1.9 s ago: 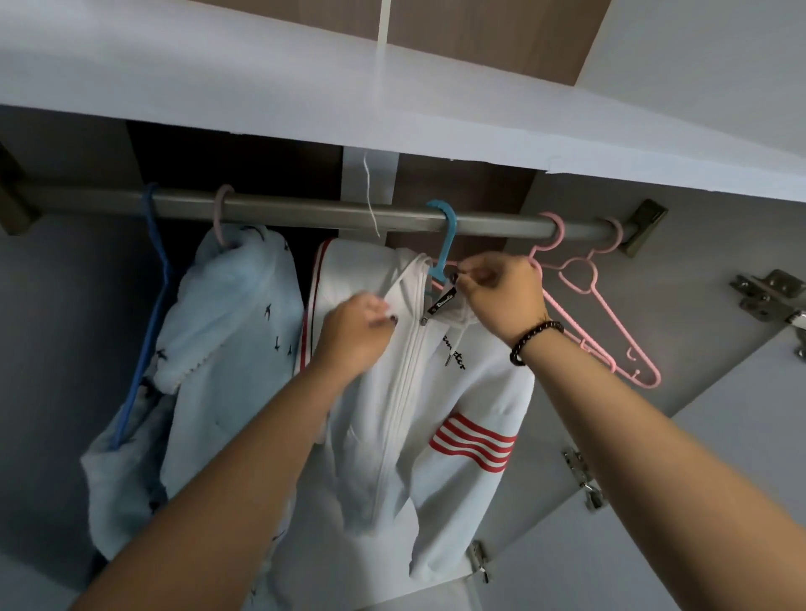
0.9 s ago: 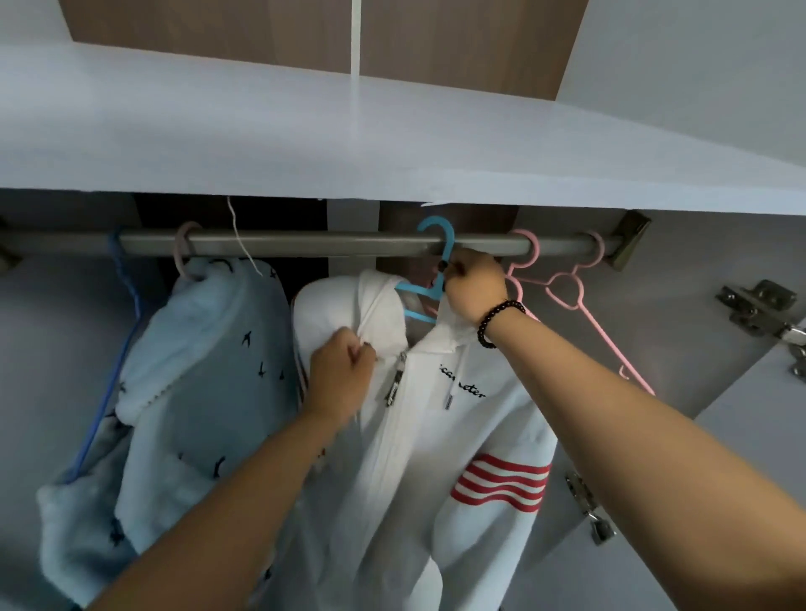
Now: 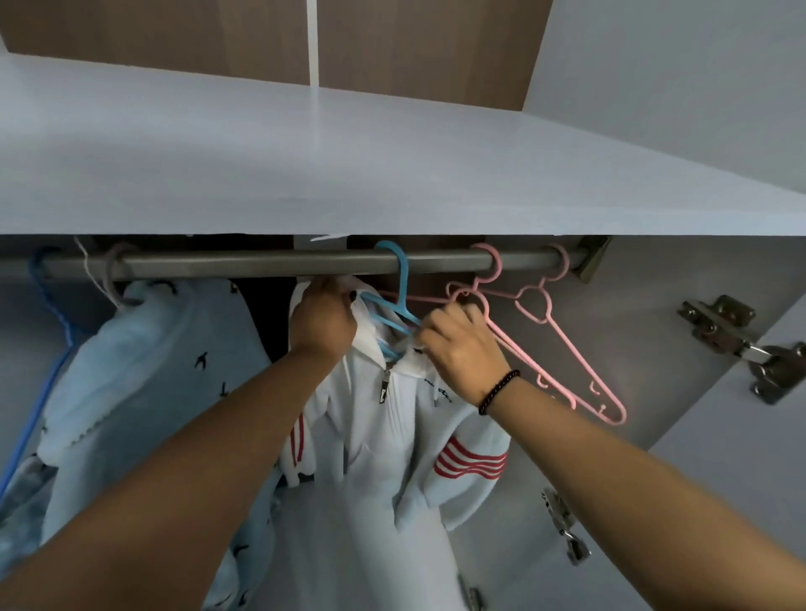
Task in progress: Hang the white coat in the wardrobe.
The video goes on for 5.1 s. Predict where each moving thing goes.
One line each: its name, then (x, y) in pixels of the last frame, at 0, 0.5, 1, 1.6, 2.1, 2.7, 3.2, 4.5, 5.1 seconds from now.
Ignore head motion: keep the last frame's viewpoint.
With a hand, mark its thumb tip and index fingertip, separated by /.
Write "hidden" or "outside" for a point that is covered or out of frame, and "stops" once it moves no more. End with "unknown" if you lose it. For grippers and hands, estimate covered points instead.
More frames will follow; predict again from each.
white hooded coat with red stripes and blue hanger: (390, 422) (385, 437) (381, 450) (390, 432) (377, 432) (366, 434) (436, 447) (373, 448) (326, 448)
light blue fleece top with bird print: (157, 384) (157, 384) (157, 384) (157, 384) (157, 384) (157, 384) (157, 384) (169, 474) (160, 486)
left hand: (340, 297)/(340, 291) (303, 341)/(298, 358) (368, 302)/(359, 309) (239, 298)/(234, 305) (330, 314)/(325, 320) (333, 308)/(307, 288) (418, 307)/(412, 299) (222, 324)/(228, 324) (143, 364)/(106, 341)
right hand: (430, 335)/(424, 337) (437, 364)/(445, 360) (443, 331)/(440, 334) (497, 318)/(495, 326) (477, 356)/(477, 364) (487, 345)/(483, 352) (553, 335)/(541, 331) (382, 327)/(387, 323) (302, 340)/(303, 335)

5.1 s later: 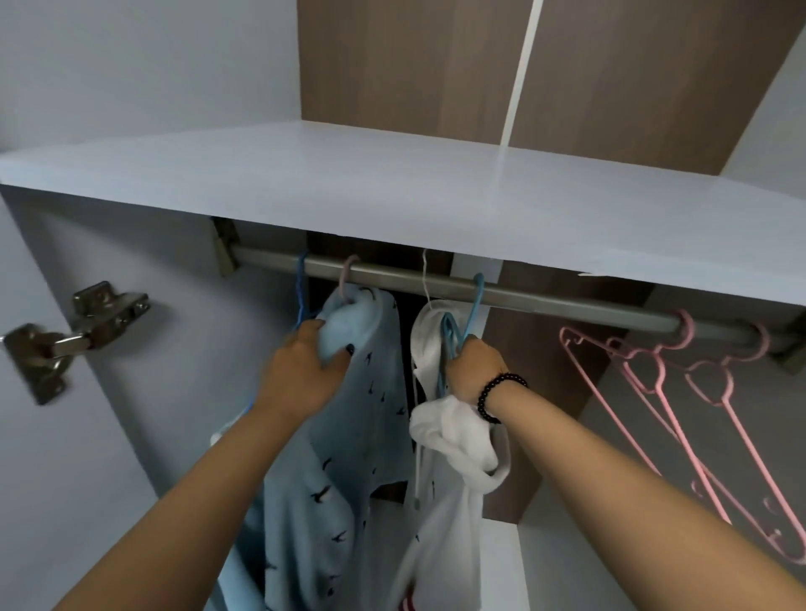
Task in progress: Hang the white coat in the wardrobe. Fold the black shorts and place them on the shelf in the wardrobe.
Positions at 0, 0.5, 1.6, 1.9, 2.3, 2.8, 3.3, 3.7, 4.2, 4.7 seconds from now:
white hooded coat with red stripes and blue hanger: (451, 466) (357, 477) (367, 426) (367, 426) hidden hidden hidden hidden hidden hidden
light blue fleece top with bird print: (334, 447) (278, 475) (311, 419) (311, 419) hidden hidden hidden hidden hidden hidden
left hand: (348, 347)/(325, 324) (325, 358)/(317, 335) (462, 446)/(468, 435) outside unknown
right hand: (461, 359)/(460, 355) (351, 341)/(351, 341) (536, 502)/(535, 468) outside unknown

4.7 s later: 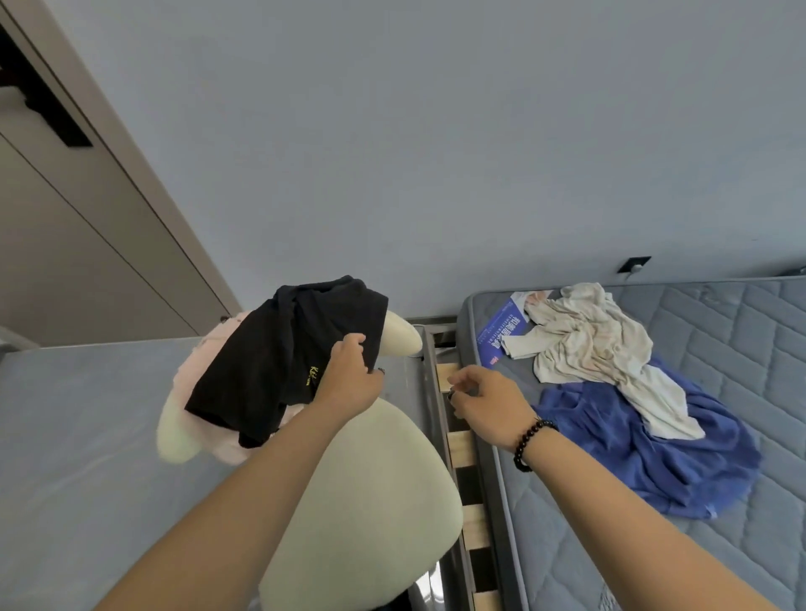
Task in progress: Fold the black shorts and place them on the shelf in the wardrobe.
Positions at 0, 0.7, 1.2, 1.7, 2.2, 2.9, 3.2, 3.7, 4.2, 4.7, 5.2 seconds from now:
black shorts with yellow print: (287, 355) (274, 355) (302, 355) (431, 457) (442, 496) (556, 517) (700, 589) (662, 561) outside (655, 545) (649, 533)
left hand: (379, 370)/(362, 333) (387, 325)/(387, 304) (348, 307)/(345, 278) (405, 377)/(411, 327) (375, 531)/(379, 501) (486, 605)/outside outside (588, 552)/(588, 566) (765, 470)/outside outside/(582, 603) outside/(563, 600)
right hand: (452, 390)/(447, 379) (446, 368)/(437, 362) (438, 368)/(436, 334) (461, 317)/(433, 306) (436, 436)/(442, 421) (710, 487)/(714, 465) outside outside outside outside outside/(762, 608)

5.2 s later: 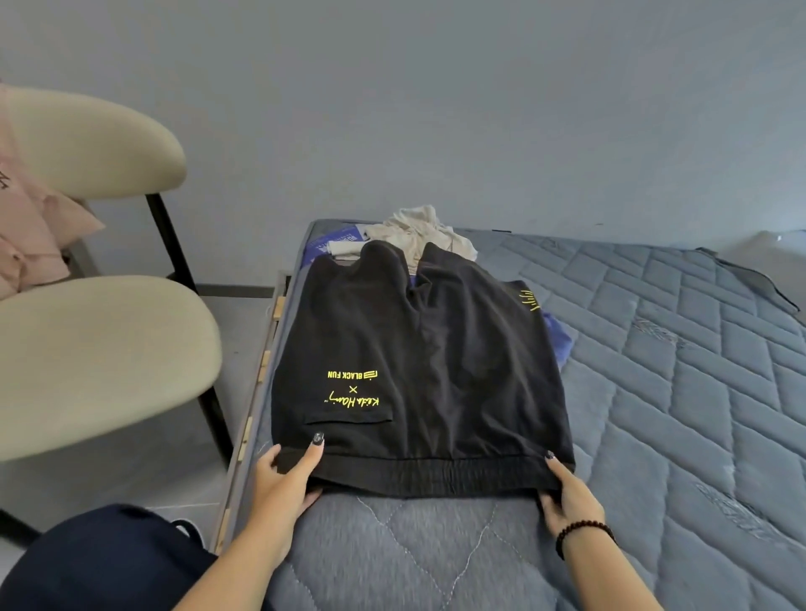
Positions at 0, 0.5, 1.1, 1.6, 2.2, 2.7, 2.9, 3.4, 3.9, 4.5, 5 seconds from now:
black shorts with yellow print: (422, 378) (386, 378) (335, 378) (336, 385) (357, 450) (351, 442) (346, 435) (333, 390) (367, 366) (357, 381) (359, 405)
left hand: (325, 442)/(294, 442) (307, 490)/(310, 474) (312, 464)/(307, 469) (295, 459)/(304, 485) (318, 566)/(292, 591) (269, 483)/(277, 483) (268, 428)/(281, 424) (294, 330)/(273, 332) (300, 283)/(287, 273) (337, 375)/(327, 345) (324, 451)/(299, 412)
right hand: (540, 457)/(546, 460) (475, 359)/(486, 336) (363, 474)/(353, 423) (374, 493)/(372, 429) outside/(416, 560) (372, 448)/(373, 432) (331, 397)/(329, 376) (337, 296)/(341, 307) (424, 269)/(424, 279) (361, 366)/(375, 342) (393, 453)/(405, 414)

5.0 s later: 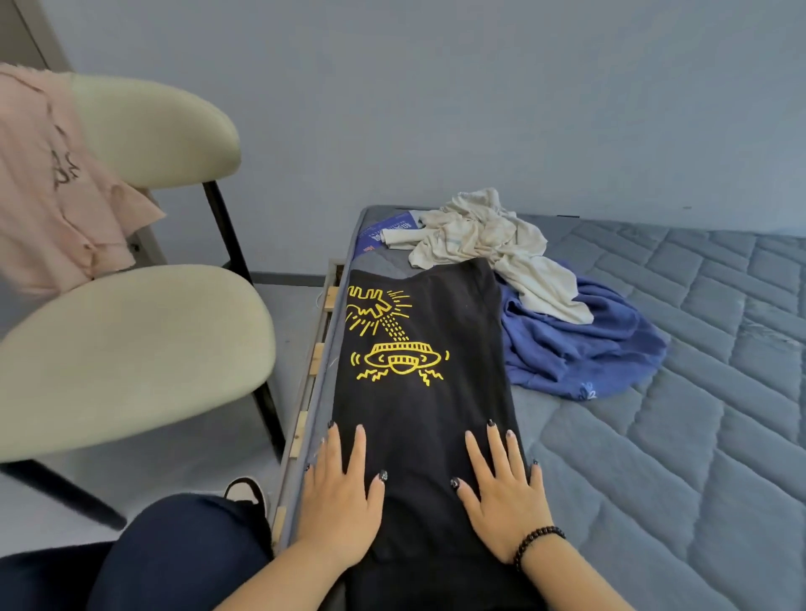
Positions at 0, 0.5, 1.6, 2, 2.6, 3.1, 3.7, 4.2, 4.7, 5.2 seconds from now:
black shorts with yellow print: (422, 416) (430, 460) (451, 383) (425, 362) (432, 381) (436, 401) (435, 448) (384, 423) (194, 351) outside
left hand: (382, 465)/(355, 418) (385, 560)/(341, 520) (361, 272)/(387, 301) (373, 368)/(355, 344) (355, 411)/(341, 409) (373, 447)/(367, 443) (392, 410)/(376, 398) (327, 378)/(319, 355) (121, 315)/(117, 300) outside
right hand: (465, 478)/(471, 426) (499, 560)/(529, 515) (536, 289)/(539, 302) (464, 367)/(482, 365) (486, 418)/(505, 439) (487, 423)/(501, 428) (477, 409)/(489, 386) (432, 359)/(435, 329) (238, 287)/(245, 270) outside

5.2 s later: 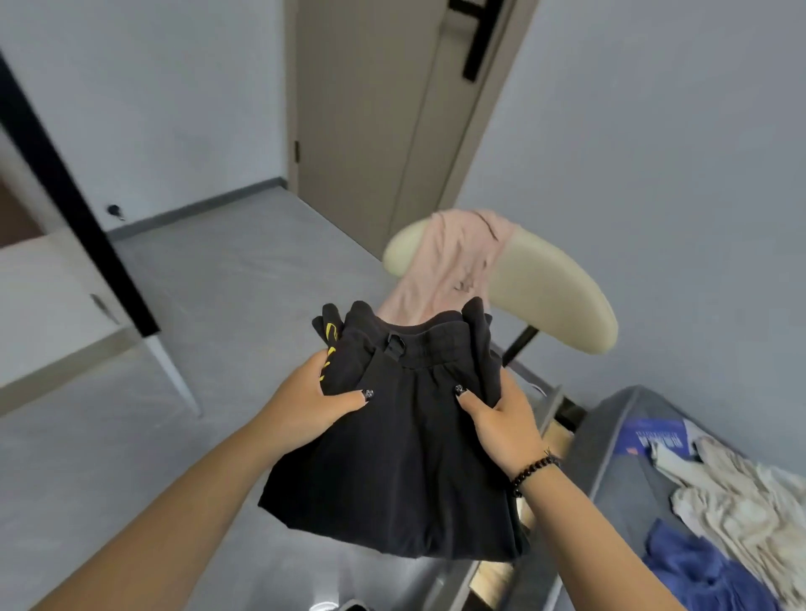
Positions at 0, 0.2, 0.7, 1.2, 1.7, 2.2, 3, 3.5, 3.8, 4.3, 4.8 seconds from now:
black shorts with yellow print: (403, 441) (317, 367) hidden hidden hidden hidden hidden hidden hidden hidden hidden
left hand: (372, 391)/(355, 354) (270, 315)/(252, 277) unknown
right hand: (456, 387)/(460, 357) (397, 303)/(401, 265) outside unknown

